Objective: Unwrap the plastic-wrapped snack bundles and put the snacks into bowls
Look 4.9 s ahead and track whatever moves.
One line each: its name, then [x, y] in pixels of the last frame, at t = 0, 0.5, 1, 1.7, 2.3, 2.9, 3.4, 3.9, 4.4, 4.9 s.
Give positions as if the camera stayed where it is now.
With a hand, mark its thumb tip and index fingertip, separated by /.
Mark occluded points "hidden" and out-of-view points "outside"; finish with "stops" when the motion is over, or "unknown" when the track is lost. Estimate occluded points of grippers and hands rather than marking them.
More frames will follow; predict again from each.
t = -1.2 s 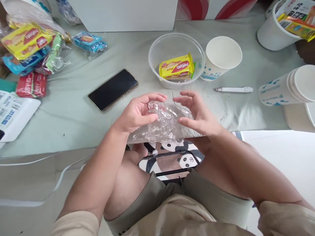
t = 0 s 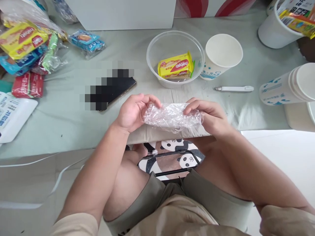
clear plastic wrap: [172, 117] [170, 118] [176, 114] [189, 100] [224, 57] hidden hidden hidden hidden hidden
plastic-wrapped blue snack bundle: [87, 42] [87, 42] [87, 42] [87, 42] [87, 42] [87, 42] [84, 44] [134, 95] [168, 117] [172, 113]
left hand: [154, 100]/[157, 107] [164, 117]/[166, 99] [180, 121]/[180, 107] [177, 114]/[173, 99] [136, 87]/[137, 91] [31, 66]/[56, 80] [29, 68]/[55, 83] [122, 95]/[117, 71] [166, 113]/[174, 113] [171, 125]/[176, 111]
right hand: [191, 115]/[185, 117] [174, 130]/[174, 122] [175, 122]/[172, 121] [196, 97]/[200, 92] [219, 60]/[220, 53] [179, 14]/[179, 13] [97, 57]/[83, 42] [145, 99]/[148, 91] [178, 126]/[176, 121] [181, 116]/[174, 106]

